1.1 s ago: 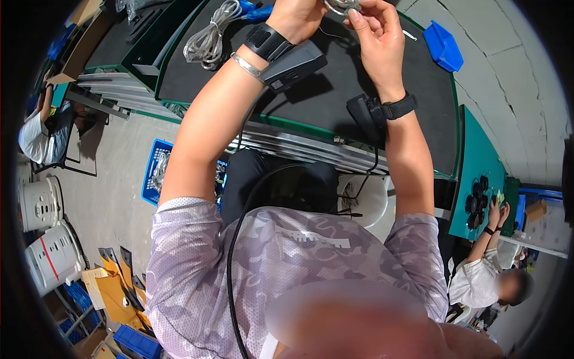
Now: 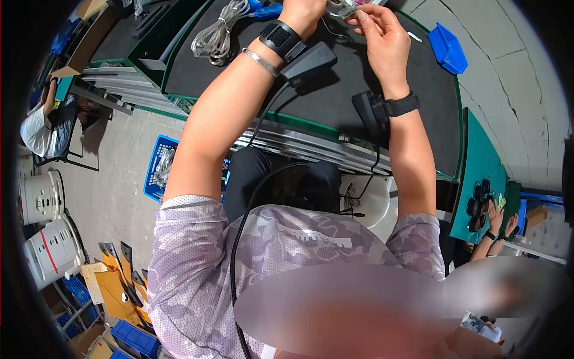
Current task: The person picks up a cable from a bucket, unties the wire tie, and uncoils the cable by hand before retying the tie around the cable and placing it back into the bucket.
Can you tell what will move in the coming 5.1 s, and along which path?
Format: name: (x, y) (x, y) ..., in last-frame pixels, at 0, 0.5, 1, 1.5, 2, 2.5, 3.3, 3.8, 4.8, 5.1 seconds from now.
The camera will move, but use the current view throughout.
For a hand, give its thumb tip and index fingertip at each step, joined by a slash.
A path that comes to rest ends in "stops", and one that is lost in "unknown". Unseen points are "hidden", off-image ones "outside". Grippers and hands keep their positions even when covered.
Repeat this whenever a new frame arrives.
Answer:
coiled grey cable with wire tie: (341, 8) (341, 9) (339, 9) (333, 10) (327, 1) outside (332, 2) (322, 1) outside outside
right hand: (360, 13)/(359, 10) (362, 11)/(364, 12) (354, 15)/(357, 13) (345, 21)/(347, 17) (341, 23)/(344, 19) (347, 15)/(352, 9) (349, 16)/(351, 11) (334, 27)/(335, 22) (346, 17)/(358, 14) (370, 8)/(372, 6)

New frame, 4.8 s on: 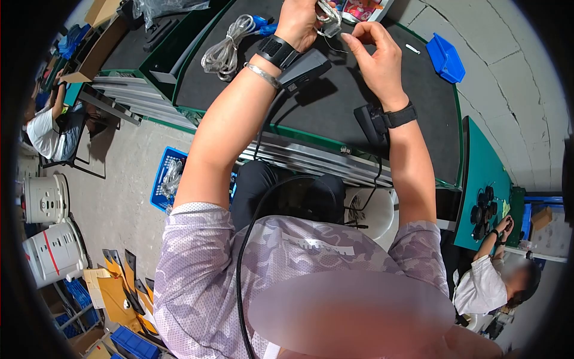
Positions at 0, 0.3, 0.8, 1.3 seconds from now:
coiled grey cable with wire tie: (327, 18) (332, 18) (384, 23) (399, 30)
left hand: outside outside (377, 39)/(378, 25) (363, 27)/(364, 15)
right hand: (345, 38)/(356, 34) (367, 27)/(369, 25) (377, 26)/(364, 16) (385, 24)/(375, 26)

